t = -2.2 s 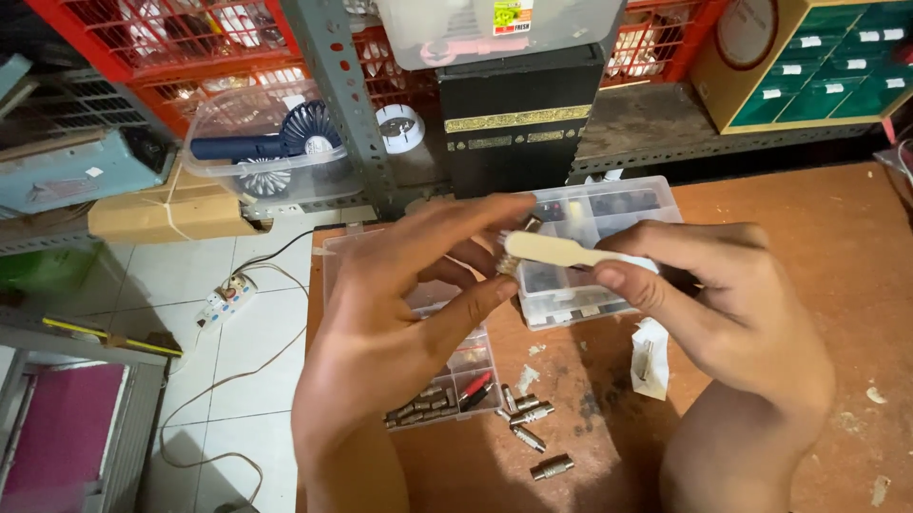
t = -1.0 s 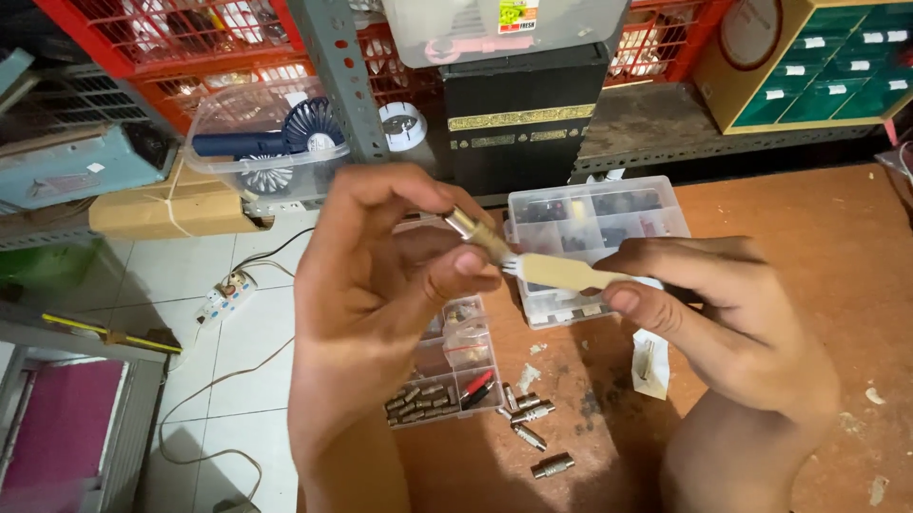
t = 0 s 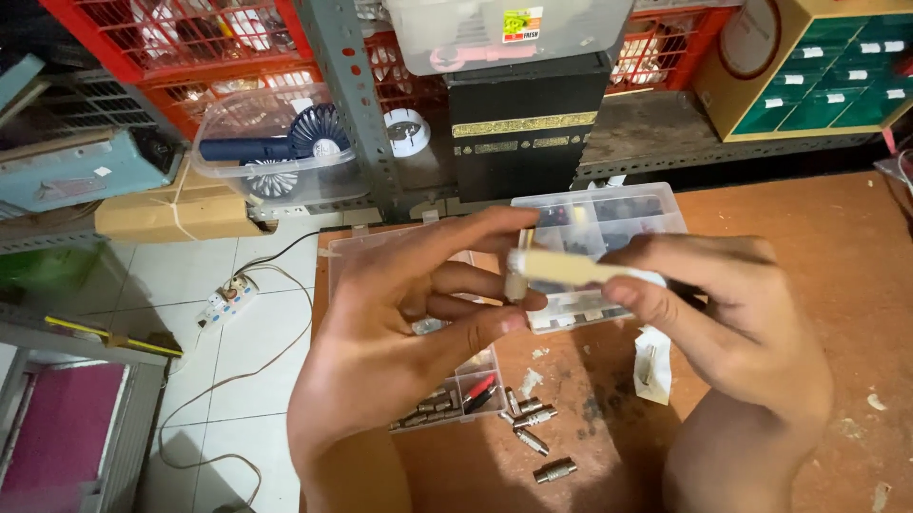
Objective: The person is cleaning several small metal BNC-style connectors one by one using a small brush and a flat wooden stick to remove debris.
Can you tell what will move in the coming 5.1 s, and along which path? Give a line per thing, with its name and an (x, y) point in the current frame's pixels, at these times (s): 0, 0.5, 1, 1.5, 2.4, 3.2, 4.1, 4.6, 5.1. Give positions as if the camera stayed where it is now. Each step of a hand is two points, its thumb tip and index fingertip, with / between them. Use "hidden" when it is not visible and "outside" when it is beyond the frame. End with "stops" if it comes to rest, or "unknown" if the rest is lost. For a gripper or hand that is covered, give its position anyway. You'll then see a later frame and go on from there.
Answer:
silver metal connector: (519, 271) (512, 261) (510, 246) (520, 263) (510, 250) (518, 265) stops
white toothbrush: (635, 276) (642, 269) (625, 283) (618, 276) (626, 284) (628, 300) (632, 298) (641, 273) (634, 279)
left hand: (529, 321)/(530, 219) (529, 305)/(524, 217) (510, 278)/(517, 197) (529, 321)/(520, 202) (507, 287)/(520, 218) (518, 300)/(541, 225) (513, 298)/(540, 229) (531, 308)/(529, 203) (526, 319)/(539, 212)
right hand: (616, 293)/(607, 297) (621, 278)/(604, 276) (602, 296)/(580, 268) (601, 292)/(584, 263) (605, 298)/(583, 271) (608, 307)/(585, 293) (610, 310)/(584, 294) (617, 285)/(597, 272) (610, 294)/(587, 283)

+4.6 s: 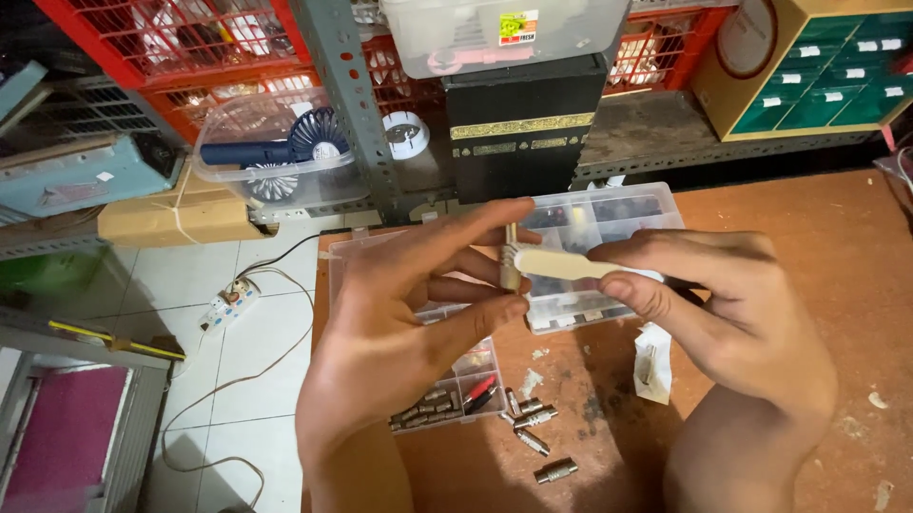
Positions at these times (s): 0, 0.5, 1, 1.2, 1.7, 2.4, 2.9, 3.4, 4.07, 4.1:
silver metal connector: (509, 264) (515, 267) (514, 262) (505, 258) (492, 249) (487, 246) (493, 245) (506, 248) stops
white toothbrush: (635, 274) (629, 280) (626, 286) (620, 274) (633, 286) (619, 285) (625, 284) (635, 279) (633, 279) (624, 281)
left hand: (526, 309)/(522, 206) (521, 320)/(532, 214) (519, 318)/(530, 210) (520, 302)/(523, 208) (508, 289)/(506, 195) (503, 287)/(494, 191) (503, 284)/(501, 194) (508, 272)/(520, 200) (517, 287)/(512, 203) (518, 287)/(519, 206)
right hand: (611, 286)/(592, 273) (605, 294)/(583, 284) (600, 305)/(575, 288) (599, 294)/(576, 277) (615, 297)/(596, 285) (599, 295)/(576, 272) (605, 297)/(582, 281) (616, 292)/(594, 277) (605, 293)/(591, 261) (595, 296)/(584, 263)

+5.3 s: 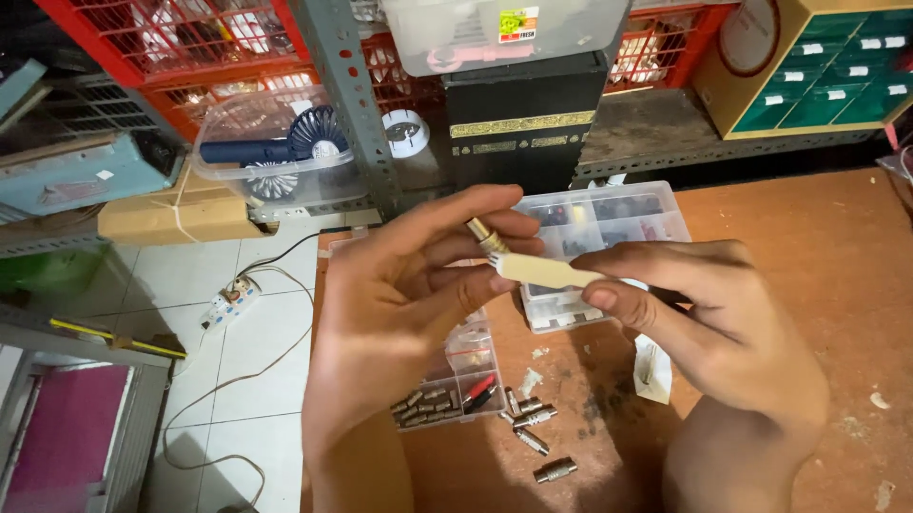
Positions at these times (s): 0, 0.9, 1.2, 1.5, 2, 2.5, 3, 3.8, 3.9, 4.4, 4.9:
silver metal connector: (492, 245) (491, 239) (491, 241) (471, 221) (484, 222) (498, 239) (503, 242) (504, 239) (511, 254) (497, 241) (498, 239)
white toothbrush: (619, 282) (594, 282) (636, 272) (621, 276) (623, 271) (632, 268) (627, 271) (635, 266) (615, 267) (620, 279) (643, 277)
left hand: (508, 280)/(511, 195) (484, 274)/(503, 191) (495, 265)/(504, 190) (477, 247)/(471, 168) (484, 253)/(483, 179) (493, 260)/(497, 189) (496, 258)/(513, 211) (511, 273)/(514, 200) (512, 274)/(513, 198) (510, 274)/(511, 198) (518, 279)/(505, 185)
right hand: (597, 298)/(576, 277) (575, 298)/(559, 272) (609, 293)/(590, 263) (595, 289)/(575, 267) (600, 287)/(585, 265) (606, 287)/(587, 261) (604, 282)/(588, 259) (608, 284)/(588, 266) (593, 284)/(581, 262) (597, 293)/(576, 279) (621, 291)/(602, 272)

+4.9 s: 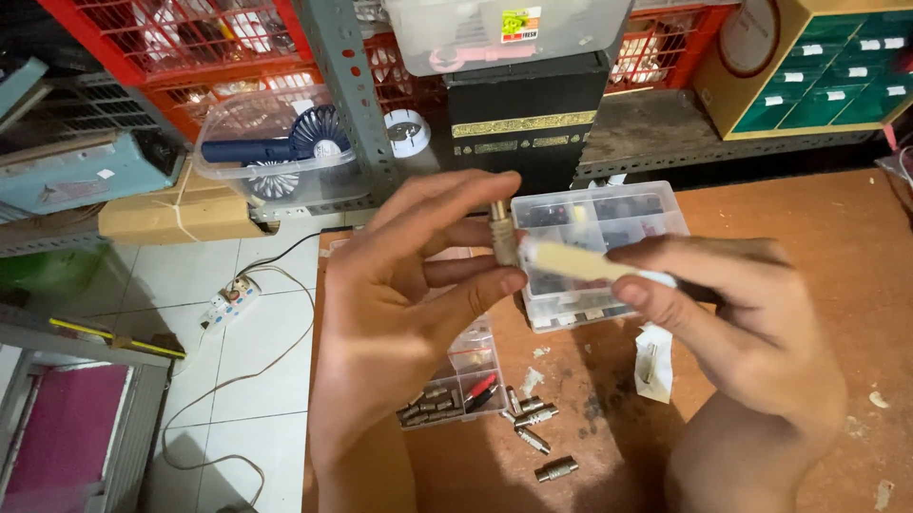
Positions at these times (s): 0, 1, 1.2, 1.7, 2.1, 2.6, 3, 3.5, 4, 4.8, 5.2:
silver metal connector: (504, 238) (498, 231) (489, 233) (493, 237) (487, 235) (490, 237) (490, 257) (454, 247) (473, 246) stops
white toothbrush: (646, 276) (606, 275) (629, 273) (606, 280) (615, 266) (601, 276) (600, 297) (609, 288) (616, 286) stops
left hand: (523, 279)/(510, 185) (505, 266)/(501, 170) (500, 268)/(491, 169) (507, 277)/(495, 178) (494, 272)/(489, 173) (501, 281)/(489, 177) (496, 293)/(491, 195) (470, 288)/(455, 189) (487, 284)/(473, 187) (480, 271)/(484, 186) (492, 294)/(482, 187)
right hand: (625, 291)/(605, 272) (585, 290)/(569, 269) (604, 286)/(587, 266) (583, 290)/(572, 270) (590, 279)/(573, 266) (583, 288)/(571, 277) (581, 307)/(573, 312) (593, 300)/(581, 304) (599, 294)/(582, 297) (588, 303)/(592, 315) (595, 297)/(593, 308)

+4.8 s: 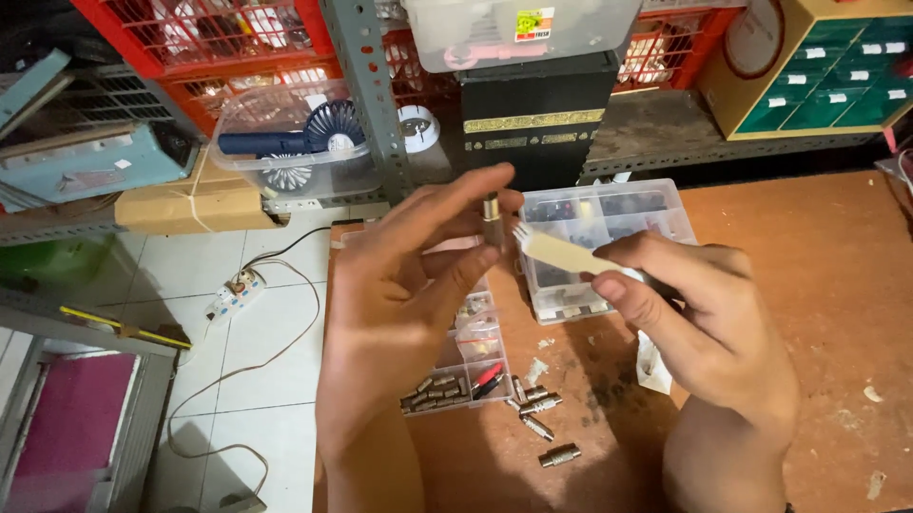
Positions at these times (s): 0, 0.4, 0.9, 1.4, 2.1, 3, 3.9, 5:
silver metal connector: (494, 231) (495, 229) (512, 234) (528, 262) (520, 241) (522, 212) (515, 217) (532, 242)
white toothbrush: (625, 274) (627, 272) (622, 280) (624, 253) (615, 268) (631, 258) (631, 271) (634, 257)
left hand: (499, 254)/(507, 173) (511, 275)/(505, 173) (535, 292)/(520, 176) (533, 315)/(534, 199) (517, 295)/(532, 187) (493, 226)/(523, 188) (511, 238)/(479, 184) (539, 278)/(559, 188)
right hand: (601, 287)/(602, 299) (607, 281)/(604, 293) (602, 285)/(590, 279) (604, 270)/(592, 277) (598, 287)/(572, 276) (609, 272)/(588, 260) (607, 283)/(581, 269) (608, 271)/(590, 266)

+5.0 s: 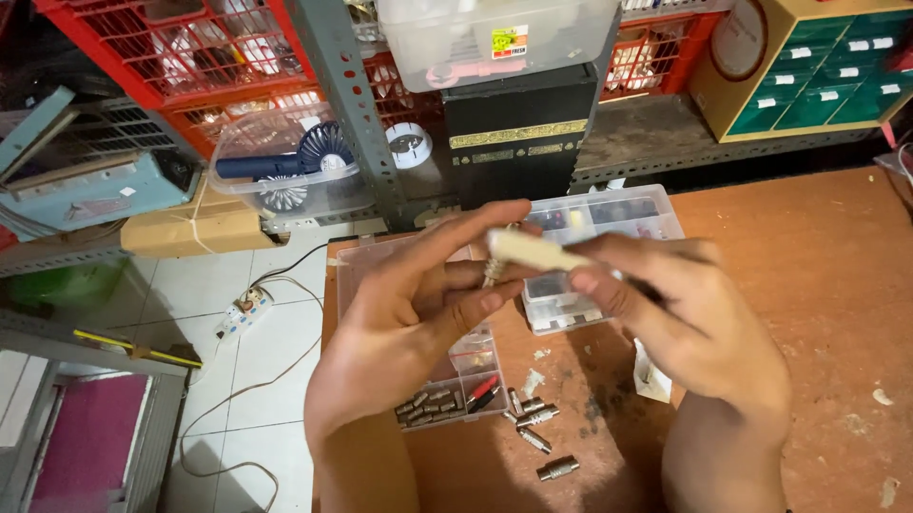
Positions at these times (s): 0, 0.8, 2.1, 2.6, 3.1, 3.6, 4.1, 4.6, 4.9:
silver metal connector: (498, 259) (500, 271) (493, 252) (490, 229) (521, 234) (527, 294) (497, 343) (485, 338) (496, 346)
white toothbrush: (602, 269) (614, 278) (612, 304) (629, 293) (580, 351) (564, 380) stops
thin black brush: (562, 274) (562, 274) (562, 274) (562, 274) (562, 274) (562, 274) (564, 288) (544, 333) (552, 341)
left hand: (507, 294)/(522, 206) (518, 335)/(511, 231) (498, 295)/(502, 212) (501, 269)/(493, 184) (534, 267)/(527, 202) (541, 305)/(527, 270) (507, 345)/(508, 331) (486, 338)/(493, 325) (498, 349)/(503, 340)
right hand: (579, 284)/(565, 279) (589, 304)/(560, 287) (594, 317)/(573, 297) (614, 308)/(597, 315) (574, 365)/(551, 347) (559, 339)/(565, 332) (584, 291)/(573, 299) (572, 340)/(555, 333) (590, 349)/(568, 341)

